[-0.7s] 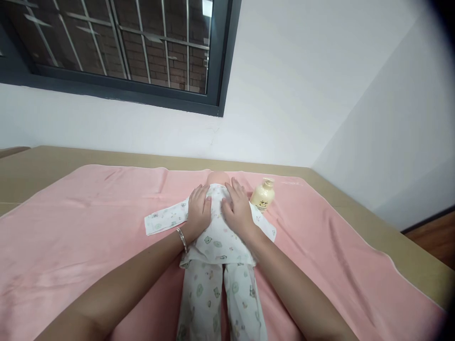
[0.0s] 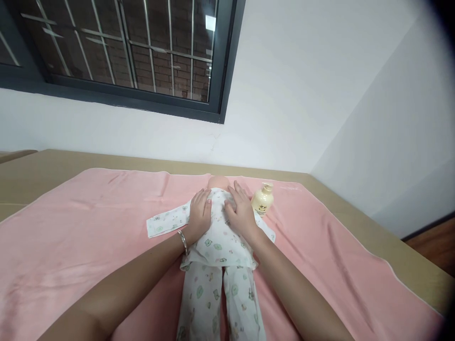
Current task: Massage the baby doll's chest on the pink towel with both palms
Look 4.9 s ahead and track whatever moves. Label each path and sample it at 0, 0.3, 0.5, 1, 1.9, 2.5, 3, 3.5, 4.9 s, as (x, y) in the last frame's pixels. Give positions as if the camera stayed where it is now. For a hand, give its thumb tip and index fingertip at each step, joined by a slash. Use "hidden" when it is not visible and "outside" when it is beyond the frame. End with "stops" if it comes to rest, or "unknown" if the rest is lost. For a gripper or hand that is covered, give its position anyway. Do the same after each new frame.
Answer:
left hand: (208, 200)/(212, 191) (208, 200)/(211, 191) (212, 199)/(214, 189) (246, 181)/(252, 182) (242, 196)/(253, 201) (208, 178)/(223, 184) (231, 178)/(240, 184) (236, 176)/(241, 178) (209, 168)/(235, 175)
right hand: (225, 203)/(224, 188) (219, 212)/(216, 198) (243, 201)/(239, 184) (309, 188)/(301, 171) (326, 196)/(323, 177) (377, 278)/(382, 262) (358, 259)/(365, 259) (335, 231)/(342, 228) (199, 233)/(209, 185)

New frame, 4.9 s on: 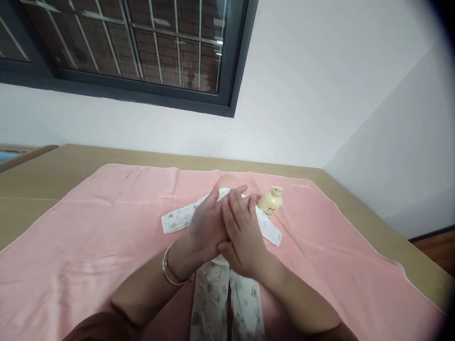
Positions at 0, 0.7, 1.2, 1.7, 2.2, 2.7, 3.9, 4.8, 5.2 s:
left hand: (222, 182)/(247, 186) (227, 187)/(249, 188) (224, 187)/(223, 181) (215, 202)/(220, 196) (216, 201)/(221, 197) (216, 202)/(221, 197) (220, 203)/(225, 195) (219, 204)/(222, 195) (219, 204)/(219, 193)
right hand: (214, 246)/(223, 202) (242, 205)/(247, 179) (221, 207)/(229, 193) (221, 222)/(217, 205) (218, 215)/(218, 199) (222, 203)/(225, 191) (225, 208)/(224, 196) (225, 208)/(231, 195) (228, 205)/(228, 194)

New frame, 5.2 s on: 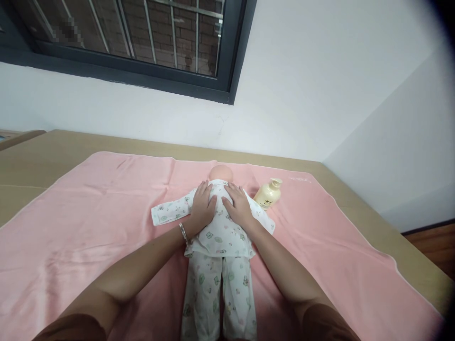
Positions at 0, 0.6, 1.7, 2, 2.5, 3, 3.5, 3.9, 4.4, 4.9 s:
left hand: (214, 196)/(214, 185) (218, 198)/(215, 185) (216, 198)/(217, 187) (216, 198)/(218, 193) (215, 197)/(216, 187) (215, 197)/(217, 191) (215, 197)/(214, 194) (215, 196)/(216, 189) (214, 196)/(215, 184) (209, 197)/(211, 184)

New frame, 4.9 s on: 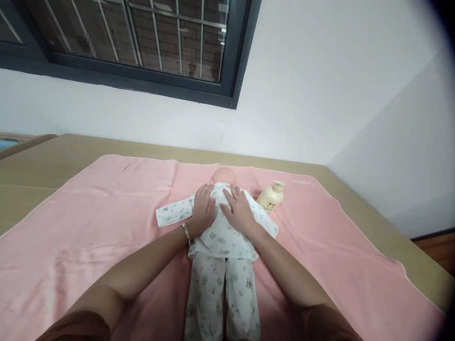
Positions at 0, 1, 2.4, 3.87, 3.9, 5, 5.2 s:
left hand: (212, 199)/(214, 187) (217, 199)/(221, 190) (221, 200)/(225, 193) (220, 200)/(220, 195) (220, 200)/(220, 195) (221, 199)/(222, 188) (220, 200)/(221, 188)
right hand: (222, 206)/(223, 192) (220, 214)/(214, 204) (229, 201)/(228, 190) (230, 201)/(229, 191) (230, 201)/(229, 191) (230, 200)/(227, 188) (232, 199)/(230, 186)

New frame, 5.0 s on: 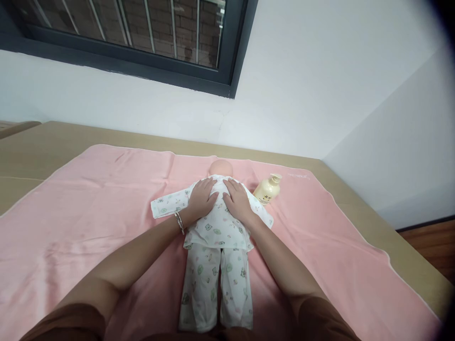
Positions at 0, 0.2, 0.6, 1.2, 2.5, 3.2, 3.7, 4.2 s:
left hand: (216, 192)/(218, 181) (216, 192)/(217, 181) (209, 190)/(209, 176) (208, 190)/(209, 177) (209, 190)/(211, 178) (213, 192)/(215, 182) stops
right hand: (225, 193)/(223, 180) (228, 191)/(226, 179) (216, 202)/(212, 189) (218, 196)/(219, 181) (221, 208)/(215, 209) (227, 194)/(225, 183) stops

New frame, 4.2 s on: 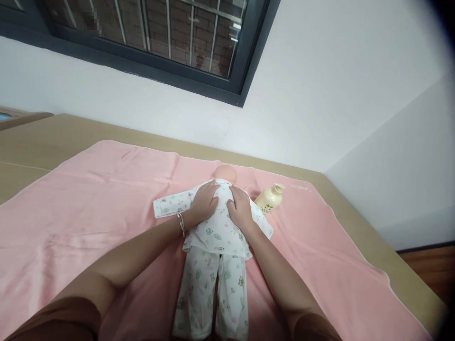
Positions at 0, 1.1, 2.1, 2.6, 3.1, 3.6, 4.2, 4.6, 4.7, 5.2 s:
right hand: (231, 200)/(228, 187) (231, 200)/(228, 188) (231, 200)/(228, 189) (231, 201)/(228, 191) (231, 200)/(228, 188) (231, 200)/(228, 187) (231, 200)/(228, 190) (230, 200)/(228, 189) (229, 200)/(228, 189) (222, 206)/(226, 190)

